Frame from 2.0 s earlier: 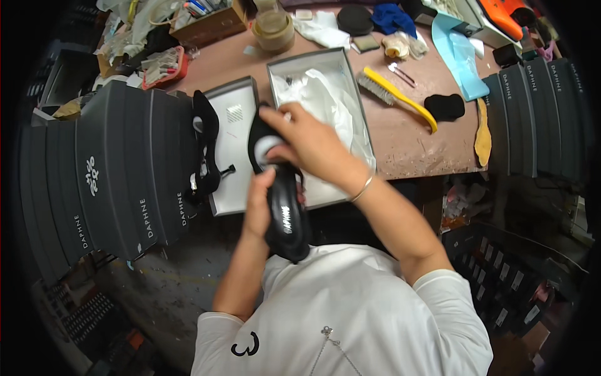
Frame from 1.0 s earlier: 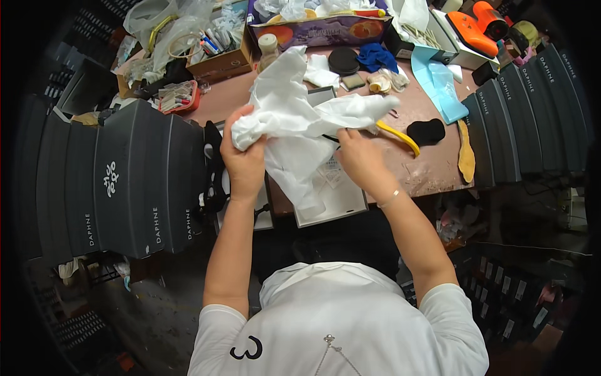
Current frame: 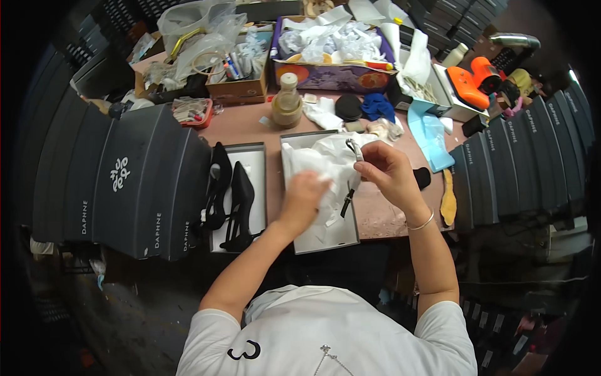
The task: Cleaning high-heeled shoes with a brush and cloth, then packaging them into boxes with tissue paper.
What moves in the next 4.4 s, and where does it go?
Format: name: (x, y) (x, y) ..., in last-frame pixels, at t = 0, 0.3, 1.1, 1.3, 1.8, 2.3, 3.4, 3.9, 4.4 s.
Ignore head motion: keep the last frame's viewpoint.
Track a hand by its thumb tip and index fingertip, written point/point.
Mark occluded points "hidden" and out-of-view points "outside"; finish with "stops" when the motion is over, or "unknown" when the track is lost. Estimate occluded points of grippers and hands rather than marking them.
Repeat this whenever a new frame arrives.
black high-heeled shoe: (241, 205) (241, 205) (241, 205) (241, 205) (241, 205) (253, 193) (323, 203) (324, 200) (329, 205)
white tissue shoe bag: (336, 160) (348, 152) stops
white tissue paper: (319, 209) (316, 222) (322, 202) (329, 208) (349, 211) stops
thin black ankle strap: (353, 177) (319, 169) (248, 228) (243, 236) (229, 237) (195, 251) (325, 244) (324, 238) (337, 245)
left hand: (311, 200)/(322, 183) (321, 208)/(308, 166) (243, 225)/(251, 220) (236, 227)/(244, 212) (213, 242)/(219, 229) (190, 252)/(196, 244) (327, 245)/(326, 241) (319, 250)/(320, 248) (328, 248)/(332, 240)
right hand: (355, 167)/(359, 157) (335, 182)/(332, 169) (324, 226)/(318, 215) (334, 198)/(332, 192) (261, 245)/(254, 236) (259, 251)/(246, 237) (331, 252)/(334, 237) (325, 253)/(329, 236) (340, 251)/(351, 229)

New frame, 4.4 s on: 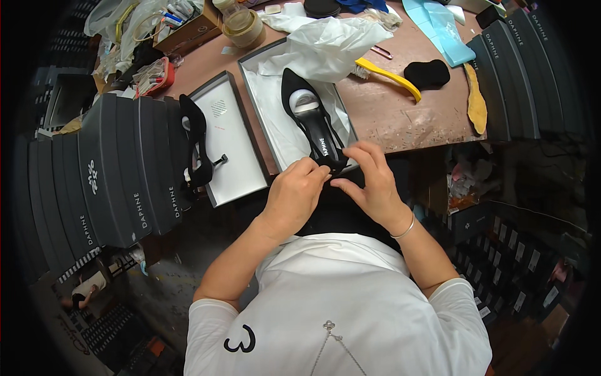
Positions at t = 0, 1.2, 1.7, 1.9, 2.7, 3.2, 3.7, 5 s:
black high-heeled shoe: (313, 122) (296, 125) (294, 124) (276, 120) (273, 131) (293, 165) (264, 143) (259, 140)
thin black ankle strap: (333, 172) (346, 163) (304, 151) hidden hidden hidden hidden hidden
yellow-handled brush: (388, 77) (388, 77) (388, 77) (388, 77) (382, 82) (356, 93) (318, 77) (284, 105)
left hand: (323, 178)/(325, 167) (296, 172)/(303, 159) (285, 143)/(272, 120) (283, 150)/(269, 124) (267, 128)/(298, 120) (298, 180)/(301, 183) (256, 168)/(247, 165) (220, 156)/(253, 148)
right hand: (339, 179)/(346, 149) (372, 147)/(367, 140) (326, 187)/(325, 154) (303, 184)/(298, 169) (377, 86)/(374, 79) (400, 119)/(374, 105) (375, 80)/(349, 44) (323, 127)/(291, 95)

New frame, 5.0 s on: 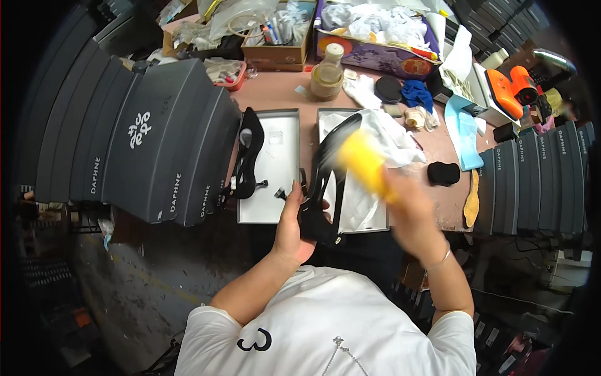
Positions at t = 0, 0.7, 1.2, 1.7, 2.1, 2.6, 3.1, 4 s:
black high-heeled shoe: (325, 183) (310, 176) (283, 140) (287, 145) (275, 130) (329, 188) (294, 196) (289, 198)
yellow-handled brush: (371, 169) (374, 123) (371, 207) (359, 211) (387, 208) (375, 155) (401, 147) (348, 161)
left hand: (291, 183)/(318, 187) (281, 179)/(299, 188) (254, 147)/(279, 148) (257, 143)/(281, 137) (253, 144)/(275, 139) (277, 226)/(270, 177) (307, 238)/(311, 196) (308, 220)/(303, 195)
right hand: (390, 195)/(385, 167) (401, 157)/(399, 121) (386, 235)/(383, 203) (367, 240)/(366, 211) (361, 238)/(381, 191) (359, 178)/(341, 153) (390, 173)/(396, 135) (375, 200)/(366, 176)

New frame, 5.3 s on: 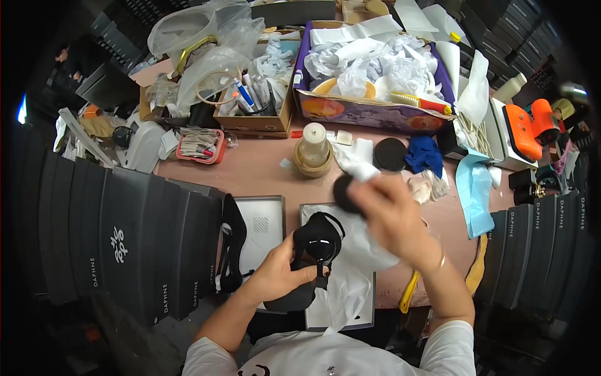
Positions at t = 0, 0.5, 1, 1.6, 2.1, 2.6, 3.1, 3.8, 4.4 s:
black high-heeled shoe: (308, 258) (297, 291) (283, 275) (265, 272) (299, 287) (287, 268) (330, 325) (328, 298) (343, 270)
black high-heeled shoe: (231, 243) (231, 243) (231, 243) (231, 243) (231, 243) (231, 243) (231, 243) (231, 243) (254, 237)
black oval sponge pad: (349, 194) (358, 251) (291, 291) (324, 345) (315, 305) (411, 228) (416, 232) stops
left hand: (321, 273)/(318, 238) (305, 301)/(310, 274) (276, 271)/(283, 257) (221, 245)/(240, 238) (274, 258)/(293, 255) (242, 241)/(264, 232) (325, 330)/(337, 318) (284, 301)/(276, 275) (268, 285)/(268, 264)
right hand: (369, 202)/(360, 181) (369, 270)/(354, 254) (305, 321)/(292, 304) (337, 355)/(324, 349) (326, 336)/(313, 325) (410, 247)/(421, 225) (345, 364)/(364, 290) (326, 344)/(324, 327) (332, 316)/(343, 283)

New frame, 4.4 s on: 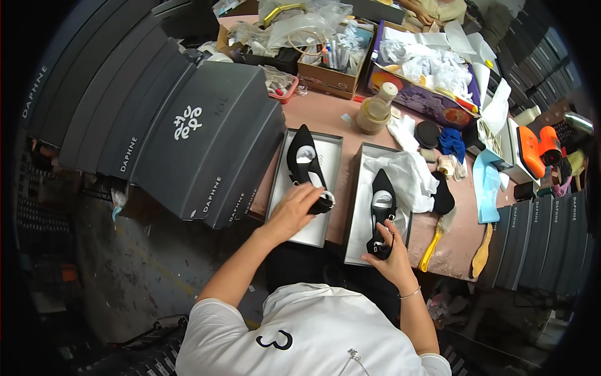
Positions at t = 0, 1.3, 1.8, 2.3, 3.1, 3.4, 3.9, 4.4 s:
black high-heeled shoe: (382, 212) (370, 238) (370, 214) (374, 217) stops
black high-heeled shoe: (308, 169) (329, 230) (313, 174) stops
black oval sponge pad: (441, 193) (441, 193) (441, 193) (441, 193) (428, 192) (433, 203) stops
small red thread snips: (444, 189) (444, 189) (444, 189) (444, 189) (444, 189) (442, 186) (440, 182) (411, 250)
left hand: (312, 216)/(321, 190) (335, 206)/(352, 218) (299, 195)/(314, 187) (383, 242)/(385, 229) (372, 241)/(368, 237) (369, 243)/(365, 240) (380, 226)/(381, 227) (402, 240)/(402, 244)
right hand: (364, 258)/(380, 225) (391, 217)/(373, 204) (382, 246)/(374, 225) (418, 253)/(424, 240) (434, 197)/(435, 180) (439, 186)/(439, 177) (443, 186)/(445, 184) (414, 255)/(408, 248)

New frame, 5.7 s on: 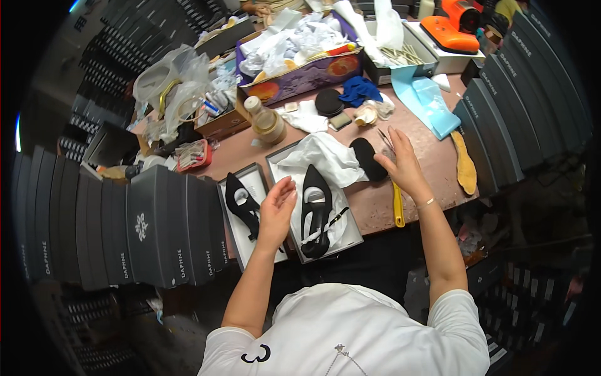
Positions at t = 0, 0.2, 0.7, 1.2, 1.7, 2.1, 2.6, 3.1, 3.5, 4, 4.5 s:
black high-heeled shoe: (316, 211) (316, 211) (364, 194) (425, 183) (396, 190) (357, 204) (353, 202) (349, 215) (340, 219) (309, 190) (357, 171)
white tissue shoe bag: (324, 158) (324, 158) (307, 169) (123, 197) (298, 175) (302, 179) (299, 173) (299, 168) (290, 186) (304, 178) (357, 161)
small red thread snips: (386, 141) (373, 141) (373, 141) (373, 141) (373, 141) (373, 141) (373, 141) (373, 141) (373, 141) (373, 141) hidden
left hand: (294, 195)/(292, 183) (292, 236)/(295, 230) (294, 201)/(292, 186) (233, 189)/(236, 175) (260, 160)/(253, 151) (262, 207)/(257, 190) (272, 195)/(270, 189) (279, 217)/(277, 211) (293, 228)/(291, 215) (322, 249)/(326, 237) (379, 271)/(390, 263)
right hand: (374, 158)/(383, 137) (324, 255)/(327, 219) (383, 246)/(379, 216) (436, 216)/(424, 196) (427, 234)/(405, 206) (425, 214)/(384, 211) (421, 206)/(389, 208) (373, 229)/(358, 223) (393, 215)/(355, 215) (341, 206)/(325, 195) (367, 182)/(365, 167)

